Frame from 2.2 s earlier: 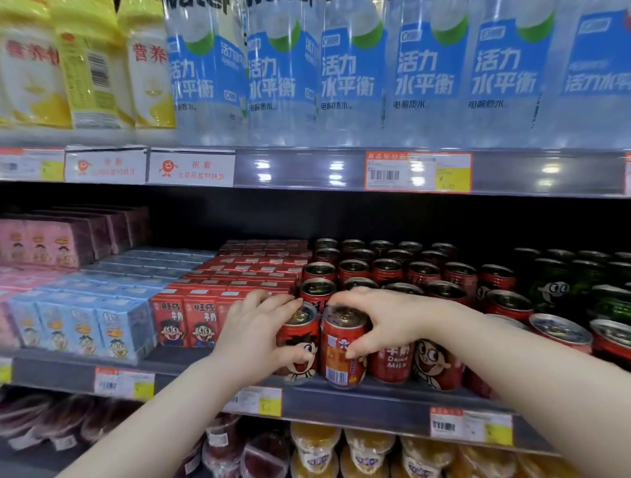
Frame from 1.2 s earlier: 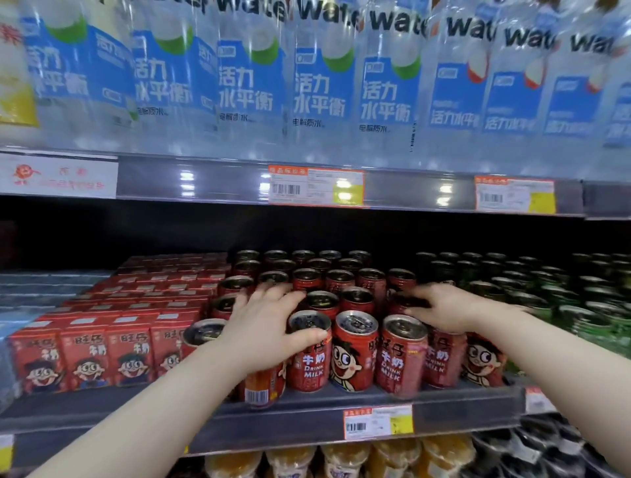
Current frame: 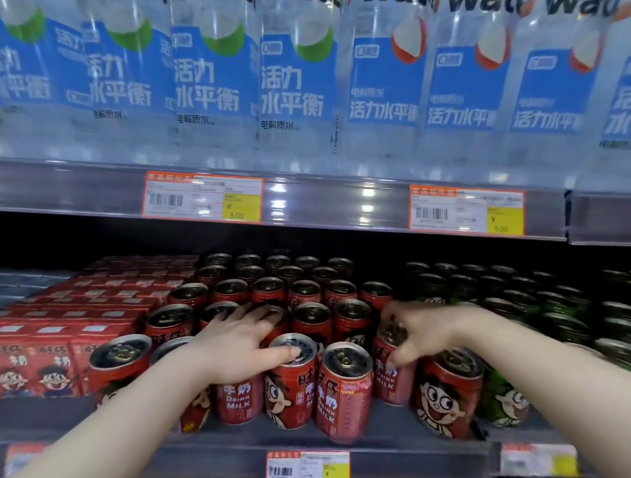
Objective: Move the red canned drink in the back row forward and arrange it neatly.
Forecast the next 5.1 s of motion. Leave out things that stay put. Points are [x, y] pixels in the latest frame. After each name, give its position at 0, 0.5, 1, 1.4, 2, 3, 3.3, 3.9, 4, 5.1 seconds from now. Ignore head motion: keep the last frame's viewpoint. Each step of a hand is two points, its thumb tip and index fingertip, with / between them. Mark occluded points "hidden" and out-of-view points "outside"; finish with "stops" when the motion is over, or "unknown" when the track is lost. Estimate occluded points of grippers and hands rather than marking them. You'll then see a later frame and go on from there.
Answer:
red milk can: [120, 370] [120, 370] [120, 370] [120, 370] [120, 370] [143, 385] [136, 383] [135, 391] stops
red milk can: [291, 381] [291, 381] [291, 381] [291, 381] [289, 397] [292, 400] [292, 400] [292, 400] [292, 400] [302, 392]
red milk can: [394, 365] [392, 338] [394, 318] stops
red milk can: [449, 392] [449, 392] [404, 382] stops
left hand: [303, 353]/[286, 309] [301, 352]/[285, 309] [297, 347]/[285, 307] [297, 347]/[285, 307] [237, 291]/[244, 286] [163, 390]/[175, 318] [168, 401]/[180, 316] [217, 393]/[229, 318] [216, 394]/[228, 318] [207, 391]/[232, 323]
right hand: [385, 366]/[379, 320] [386, 337]/[388, 298] [409, 389]/[369, 327] [331, 404]/[318, 329] [236, 390]/[232, 327] [170, 399]/[187, 322] [170, 386]/[199, 321] [238, 391]/[237, 324] [227, 385]/[257, 323] [289, 391]/[294, 324]

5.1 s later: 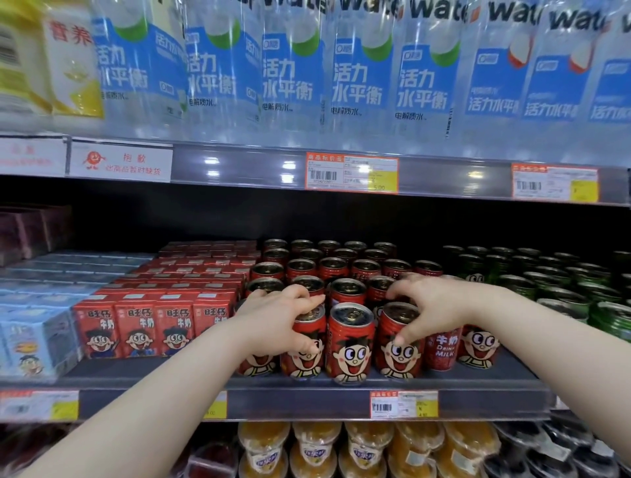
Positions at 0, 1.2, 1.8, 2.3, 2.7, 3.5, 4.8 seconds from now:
red milk can: [478, 343] [478, 343] [486, 331] [485, 345] [484, 352] stops
left hand: [321, 342]/[327, 289] [430, 357]/[411, 293] [452, 343]/[420, 283] [457, 349]/[430, 293] [392, 287]/[374, 273] [317, 287]/[309, 280] [356, 289]/[352, 280]
right hand: [392, 340]/[378, 290] [450, 344]/[417, 305] [469, 325]/[446, 281] [491, 349]/[445, 292] [403, 293]/[391, 279] [353, 293]/[341, 267] [434, 273]/[426, 256]

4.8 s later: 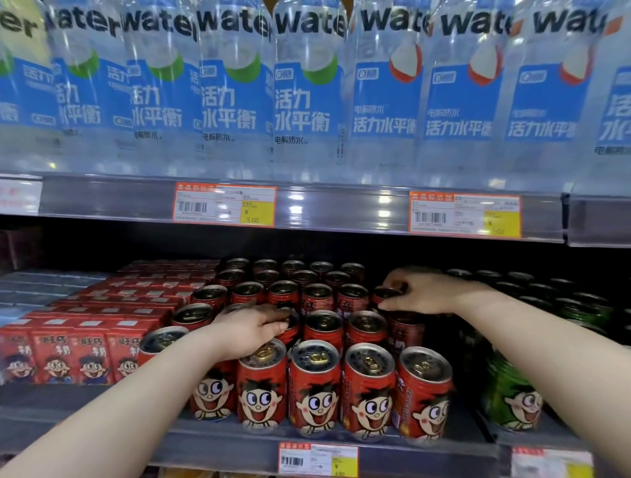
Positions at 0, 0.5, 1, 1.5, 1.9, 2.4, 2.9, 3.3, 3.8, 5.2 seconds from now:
left hand: [287, 321]/[293, 308] [289, 320]/[293, 307] [279, 306]/[284, 293] [221, 328]/[220, 303] [218, 326]/[227, 297] [219, 328]/[227, 299] [251, 316]/[249, 297] [250, 318]/[249, 299] [251, 318]/[250, 297] [274, 320]/[273, 295]
right hand: [375, 306]/[377, 284] [410, 345]/[388, 312] [352, 318]/[346, 293] [278, 337]/[273, 303] [280, 332]/[286, 287] [303, 327]/[316, 304] [271, 294]/[280, 281] [277, 301]/[282, 287] [304, 305]/[305, 281] [290, 318]/[297, 299]

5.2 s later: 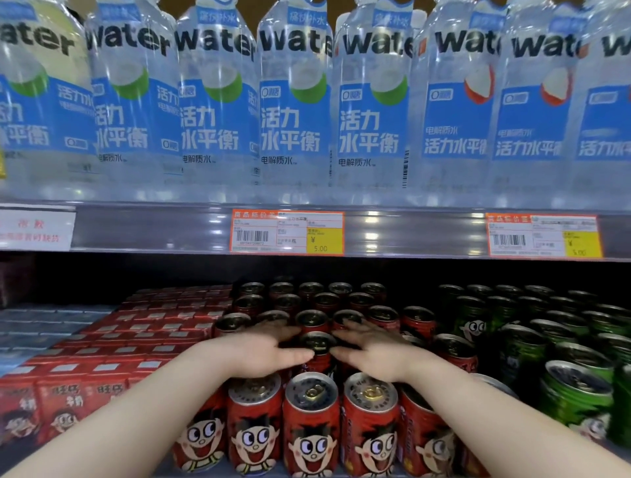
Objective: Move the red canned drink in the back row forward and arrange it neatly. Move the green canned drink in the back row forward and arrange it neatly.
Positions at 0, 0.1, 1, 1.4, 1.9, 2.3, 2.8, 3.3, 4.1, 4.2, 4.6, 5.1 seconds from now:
red milk can: [200, 434] [200, 434] [200, 434] [200, 434] [200, 434] [200, 434] [200, 434] [190, 429] [195, 415] stops
red milk can: [312, 424] [312, 424] [312, 424] [312, 424] [312, 424] [312, 424] [310, 432] [309, 438] stops
red milk can: [371, 424] [371, 424] [371, 424] [371, 424] [371, 424] [372, 431] [349, 473] [349, 473] [371, 438] [374, 438] [365, 424] [365, 424]
red milk can: [485, 424] [485, 424] [485, 424] [485, 424] [485, 424] [485, 424] [485, 424] [485, 424] [486, 434] [486, 436] [490, 426] [495, 414]
green milk can: hidden hidden hidden hidden [577, 398] [577, 398] [577, 398] [577, 398] [577, 398] [577, 398] [577, 398] [589, 415]
left hand: [314, 352]/[304, 323] [320, 364]/[311, 331] [335, 378]/[320, 339] [348, 378]/[321, 339] [328, 371]/[313, 351] [286, 423]/[280, 356] [232, 383]/[228, 351] [214, 427]/[225, 361] [402, 435]/[390, 363] [412, 426]/[395, 358] [618, 462]/[568, 389] outside/[580, 357]
right hand: [328, 348]/[328, 326] [336, 333]/[331, 316] [405, 322]/[403, 308] [405, 327]/[401, 310] [386, 394]/[366, 350] [373, 438]/[348, 372] [294, 423]/[288, 367] [248, 431]/[241, 369] [464, 429]/[439, 362] [464, 432]/[439, 358] outside/[621, 397] outside

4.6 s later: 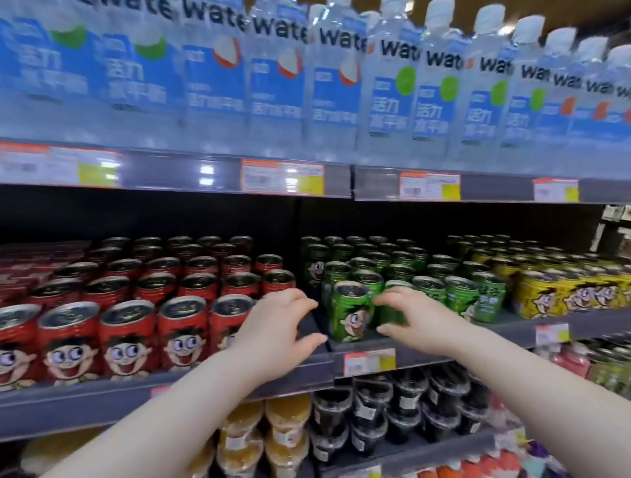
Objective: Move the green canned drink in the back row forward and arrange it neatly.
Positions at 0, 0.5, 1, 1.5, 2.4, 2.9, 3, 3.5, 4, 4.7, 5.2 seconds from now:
green milk can: [349, 311] [355, 313] [347, 316] [347, 317] [341, 320] [341, 320] [341, 317] [351, 315] [361, 313] [369, 318] [369, 318]
green milk can: [396, 304] [411, 309] [400, 311] [400, 309] [400, 309] [400, 309] [400, 309] [400, 309] [399, 306] [409, 309] [409, 309]
green milk can: [368, 289] [368, 289] [368, 289] [368, 289] [368, 289] [367, 294] [360, 289] [352, 275] stops
left hand: [330, 328]/[323, 291] [367, 321]/[350, 274] [370, 311]/[348, 274] [371, 287]/[349, 273] [335, 265]/[331, 260] [363, 280]/[341, 262] [371, 303]/[343, 273] [374, 307]/[356, 283] [376, 308]/[359, 284] [377, 286]/[353, 271] [394, 284]/[357, 263]
right hand: [374, 326]/[367, 297] [417, 309]/[406, 280] [391, 315]/[383, 276] [385, 278]/[379, 275] [357, 270]/[345, 255] [365, 288]/[347, 270] [358, 286]/[341, 266] [356, 269]/[350, 266] [405, 310]/[374, 279] [406, 255]/[395, 248] [390, 277]/[380, 262]

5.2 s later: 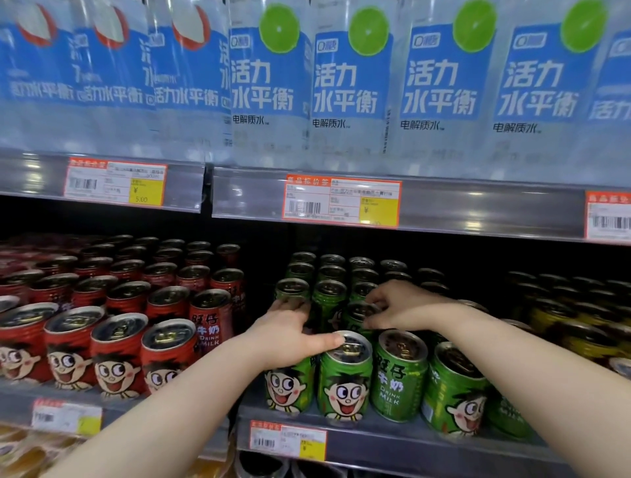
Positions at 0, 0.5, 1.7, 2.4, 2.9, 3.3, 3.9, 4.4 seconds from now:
green milk can: [398, 375] [397, 374] [383, 335] [387, 319] stops
green milk can: [455, 389] [455, 389] [455, 389] [405, 383] stops
green milk can: [511, 409] [511, 409] [511, 409] [511, 409] [511, 409] [511, 409] [510, 387] [465, 391]
green milk can: hidden hidden hidden [520, 336] [445, 353] [434, 338] [443, 333] [443, 333]
left hand: [344, 336]/[319, 296] [341, 336]/[330, 294] [340, 336]/[335, 309] [364, 342]/[361, 314] [394, 336]/[381, 301] [404, 352]/[388, 309] [407, 353]/[388, 310] [424, 336]/[398, 307]
right hand: [358, 323]/[360, 298] [390, 369]/[372, 319] [374, 327]/[379, 291] [382, 382]/[382, 325] [448, 355]/[422, 308] [421, 341]/[419, 302] [495, 386]/[468, 326] [496, 327]/[499, 301]

